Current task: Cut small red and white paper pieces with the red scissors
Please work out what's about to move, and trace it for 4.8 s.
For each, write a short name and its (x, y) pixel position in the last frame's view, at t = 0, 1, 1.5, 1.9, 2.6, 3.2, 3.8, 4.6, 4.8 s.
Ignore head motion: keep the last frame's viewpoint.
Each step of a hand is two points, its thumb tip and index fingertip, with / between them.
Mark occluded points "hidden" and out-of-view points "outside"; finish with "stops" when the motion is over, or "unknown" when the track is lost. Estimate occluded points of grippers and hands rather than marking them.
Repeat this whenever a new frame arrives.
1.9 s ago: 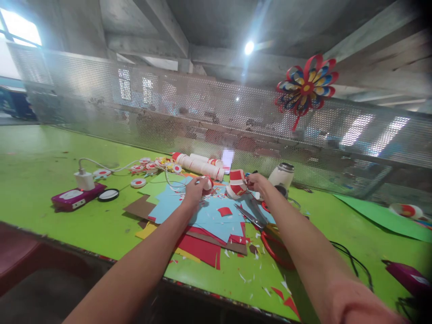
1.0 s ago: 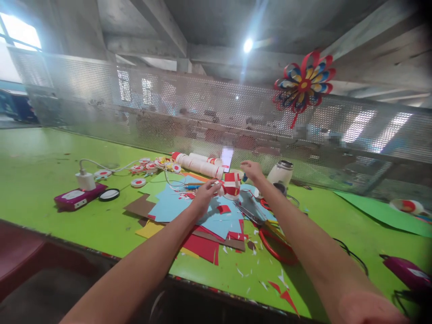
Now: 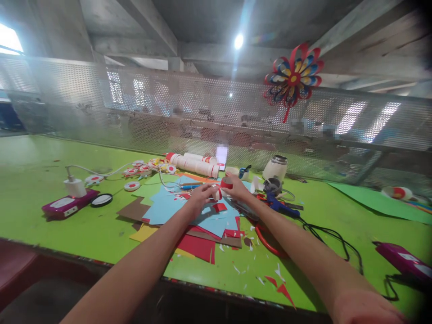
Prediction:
small red and white paper ring: (217, 193) (216, 192) (216, 194) (217, 194) (203, 176) (205, 179) (202, 177) (208, 184) (207, 183)
red and white paper cup piece: (227, 184) (233, 165) (226, 178) (225, 179) stops
left hand: (217, 188)/(219, 189) (219, 186)/(217, 189) (219, 187)/(217, 188) (219, 188)/(216, 187) (197, 172)/(204, 172) (202, 173)/(208, 175) (199, 173)/(203, 177) (205, 176)/(209, 182) (205, 176)/(209, 182)
right hand: (223, 182)/(224, 175) (232, 158)/(234, 153) (232, 166)/(234, 163) unknown

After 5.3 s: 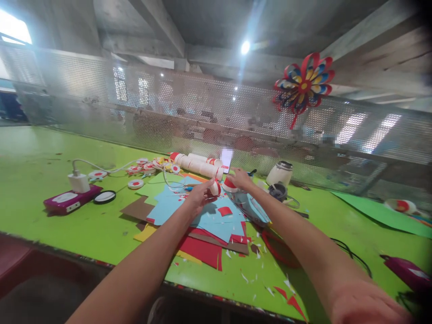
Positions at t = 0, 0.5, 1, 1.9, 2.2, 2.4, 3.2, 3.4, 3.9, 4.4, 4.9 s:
small red and white paper ring: (215, 188) (219, 195) (219, 194) (209, 182) (215, 180) (219, 181) (235, 184) stops
red-handled scissors: (265, 235) (265, 235) (265, 235) (266, 232) (283, 233) (285, 223) (265, 232) stops
left hand: (214, 180)/(217, 186) (219, 186)/(221, 191) (220, 185)/(221, 191) (209, 180)/(208, 177) (211, 178)/(214, 178) (215, 179)/(218, 179) (237, 188)/(236, 175) (239, 189)/(234, 175) (239, 191)/(234, 176) (236, 190)/(232, 177) (235, 186)/(232, 174)
right hand: (230, 176)/(231, 171) (227, 178)/(228, 173) (235, 171)/(236, 167) (284, 246)/(269, 221) (284, 241)/(274, 215) (276, 234)/(267, 208) (253, 230)/(254, 222) (254, 230)/(256, 222) (258, 231)/(257, 218) stops

